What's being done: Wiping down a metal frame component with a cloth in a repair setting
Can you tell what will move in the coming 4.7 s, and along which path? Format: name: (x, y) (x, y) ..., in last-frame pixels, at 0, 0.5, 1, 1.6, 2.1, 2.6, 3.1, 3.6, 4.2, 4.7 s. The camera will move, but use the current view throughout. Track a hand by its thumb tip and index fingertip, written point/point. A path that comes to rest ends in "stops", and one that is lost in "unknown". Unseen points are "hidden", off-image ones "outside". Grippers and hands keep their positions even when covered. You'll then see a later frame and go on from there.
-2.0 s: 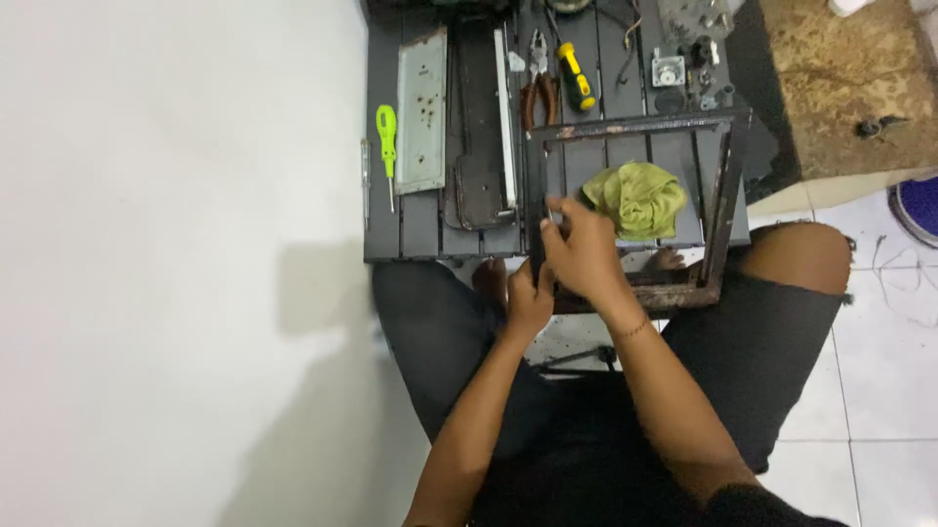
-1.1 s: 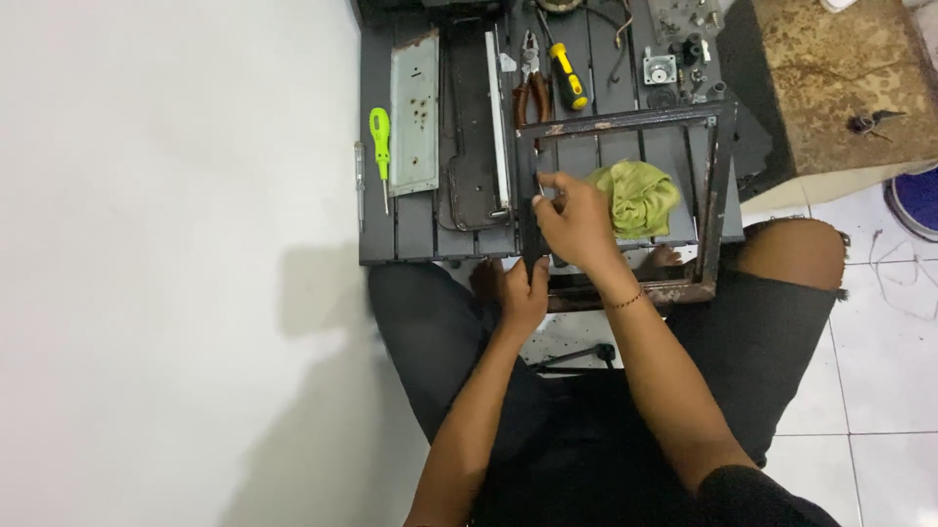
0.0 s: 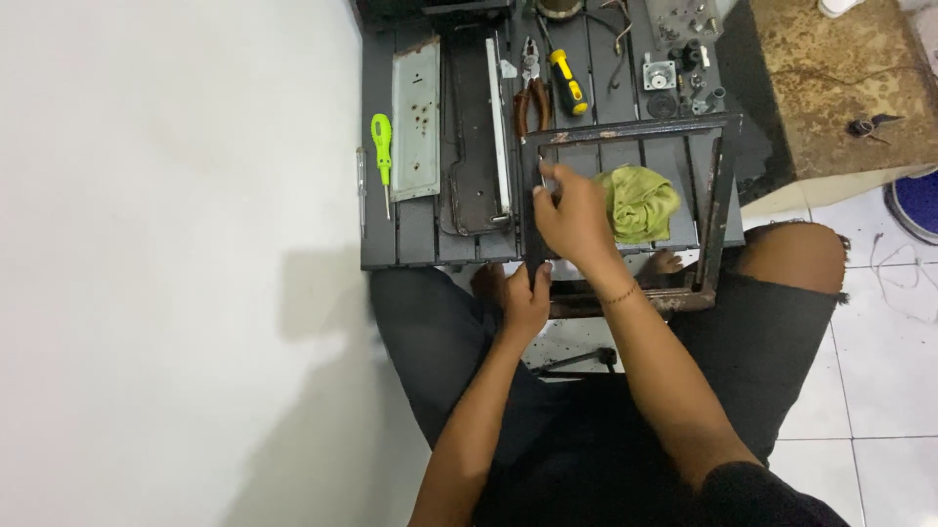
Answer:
right hand: (544, 191)/(543, 173) (543, 186)/(542, 170) (546, 185)/(545, 162) (552, 199)/(555, 189) (546, 190)/(547, 166) (547, 193)/(549, 177) (549, 181)/(551, 165) (549, 193)/(552, 179) (551, 193)/(551, 178) (561, 195)/(561, 180)

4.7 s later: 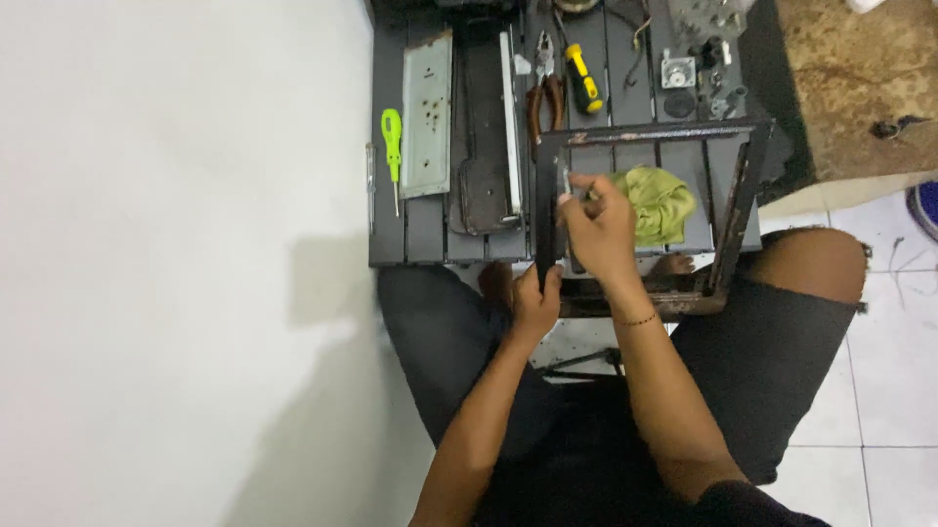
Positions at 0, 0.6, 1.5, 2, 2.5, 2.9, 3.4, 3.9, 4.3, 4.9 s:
black-handled screwdriver: (569, 202) (556, 196) (553, 197) (557, 187) (556, 202) (556, 203) (557, 208) (562, 210) (565, 229) (565, 218)
right hand: (568, 196)/(569, 181) (555, 194)/(554, 179) (553, 191)/(551, 178) (559, 178)/(555, 168) (558, 197)/(556, 183) (555, 199)/(553, 186) (555, 201)/(553, 189) (559, 205)/(560, 194) (565, 225)/(561, 207) (566, 210)/(562, 195)

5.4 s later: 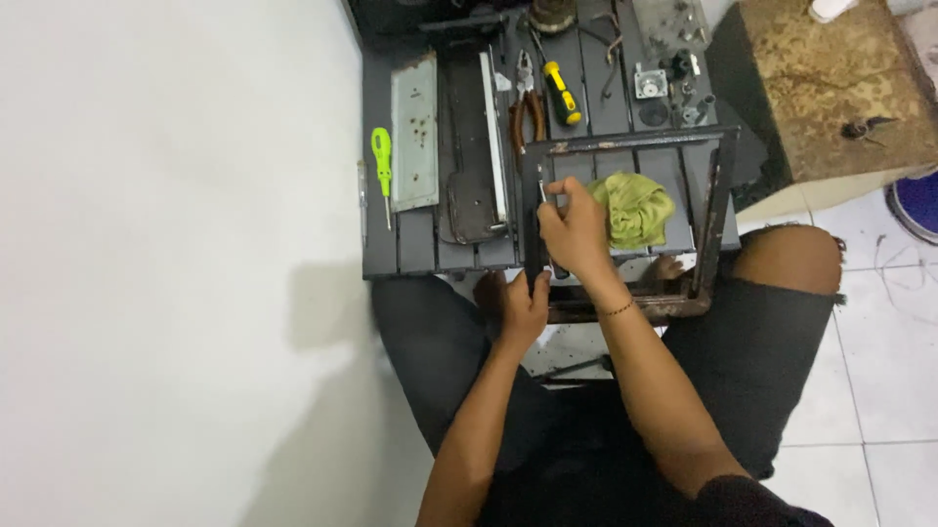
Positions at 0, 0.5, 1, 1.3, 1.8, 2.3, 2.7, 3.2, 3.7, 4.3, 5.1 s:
black-handled screwdriver: (548, 214) (547, 206) (553, 199) (551, 217) (579, 240) (641, 245) (645, 274) (644, 253) (645, 270) (657, 246) (683, 255)
right hand: (550, 205)/(548, 192) (548, 200)/(546, 187) (555, 192)/(552, 181) (554, 212)/(551, 198) (577, 237)/(578, 214) (639, 241)/(627, 222) (641, 281)/(630, 265) (640, 252)/(634, 232) (646, 277)/(636, 256) (659, 248)/(645, 224) (686, 257)/(683, 247)

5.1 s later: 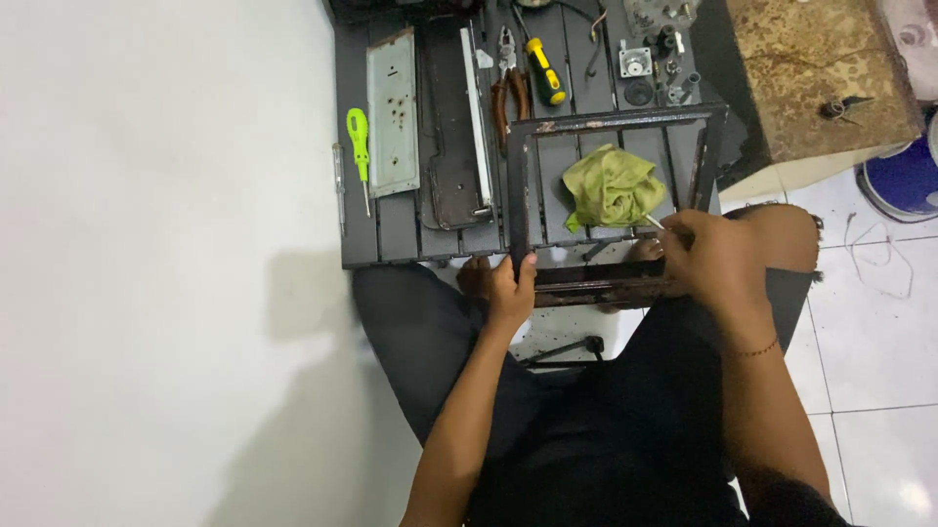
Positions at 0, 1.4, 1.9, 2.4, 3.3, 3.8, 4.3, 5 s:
yellow-green cloth: (613, 187) (613, 187) (613, 187) (613, 187) (545, 159) (546, 161) (548, 185) (560, 209)
black-handled screwdriver: (668, 234) (379, 224) (357, 183) (356, 185) stops
right hand: (671, 236)/(668, 227) (385, 228)/(386, 234) (365, 178)/(369, 183) (357, 162)/(356, 167) (536, 170)/(527, 153) (533, 166)/(525, 166) (534, 193)/(526, 193) (540, 238)/(532, 241)

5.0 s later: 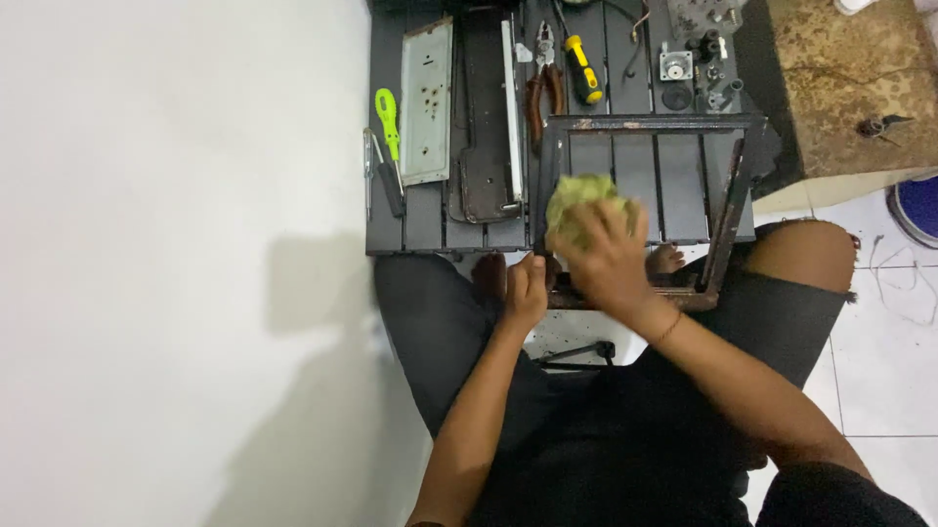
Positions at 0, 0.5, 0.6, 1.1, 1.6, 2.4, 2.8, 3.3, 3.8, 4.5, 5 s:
rusty black metal frame: (645, 212) (639, 211) (639, 211) (639, 209) (635, 210) (635, 209) (631, 213) (660, 221) (635, 257) (557, 249) (561, 268)
yellow-green cloth: (586, 206) (581, 163) (580, 160) (578, 147) (591, 192) (576, 232) (643, 149) (662, 165) stops
left hand: (530, 254)/(545, 277) (535, 251)/(555, 271) (537, 254)/(554, 271) (547, 258)/(551, 273) (533, 257)/(550, 275) (528, 255)/(538, 281) (551, 255)/(542, 278) (572, 301)/(568, 296) (537, 307)/(544, 270) (487, 282)/(471, 273) (481, 275)/(479, 273)
right hand: (562, 235)/(554, 238) (564, 161)/(571, 147) (558, 160)/(559, 150) (564, 139)/(571, 134) (552, 220)/(565, 217) (563, 274)/(556, 278) (631, 188)/(623, 170) (750, 196)/(773, 174) (757, 202)/(704, 222) (664, 313)/(636, 273) (596, 272)/(607, 257)

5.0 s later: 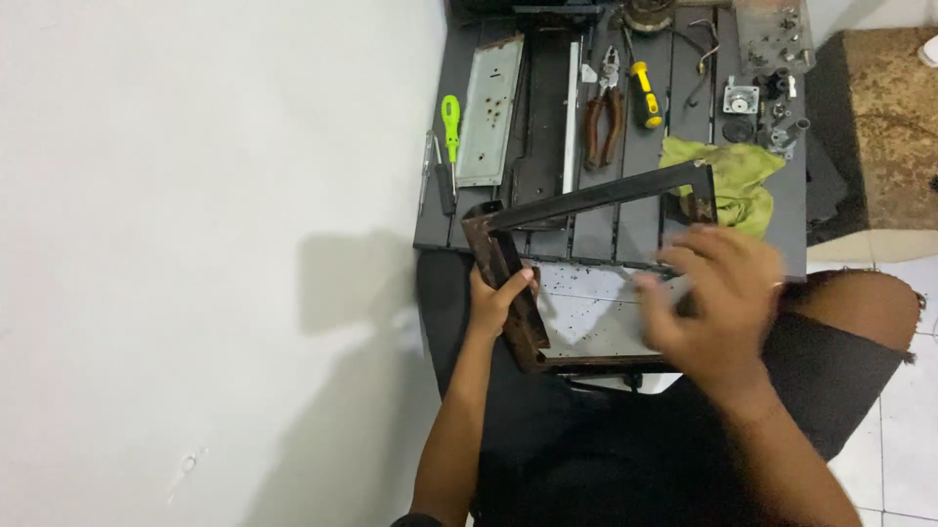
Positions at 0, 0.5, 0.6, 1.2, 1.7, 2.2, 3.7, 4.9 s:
rusty black metal frame: (605, 275) (600, 271) (604, 267) (601, 261) (579, 276) (598, 266) (568, 224) (565, 222)
black-handled screwdriver: (443, 176) hidden hidden hidden (560, 112) (750, 296) (709, 275) (688, 303)
left hand: (525, 273)/(523, 272) (516, 267)/(509, 249) (518, 267)/(506, 237) (518, 262)/(502, 229) (515, 269)/(505, 262) (529, 270)/(504, 257) (505, 271)/(476, 237) (506, 268)/(479, 238)
right hand: (645, 274)/(658, 259) (419, 169)/(423, 165) (423, 170)/(425, 172) (407, 168)/(414, 148) (566, 151)/(555, 87) (752, 302)/(741, 300) (685, 270)/(690, 258) (691, 318)/(684, 290)

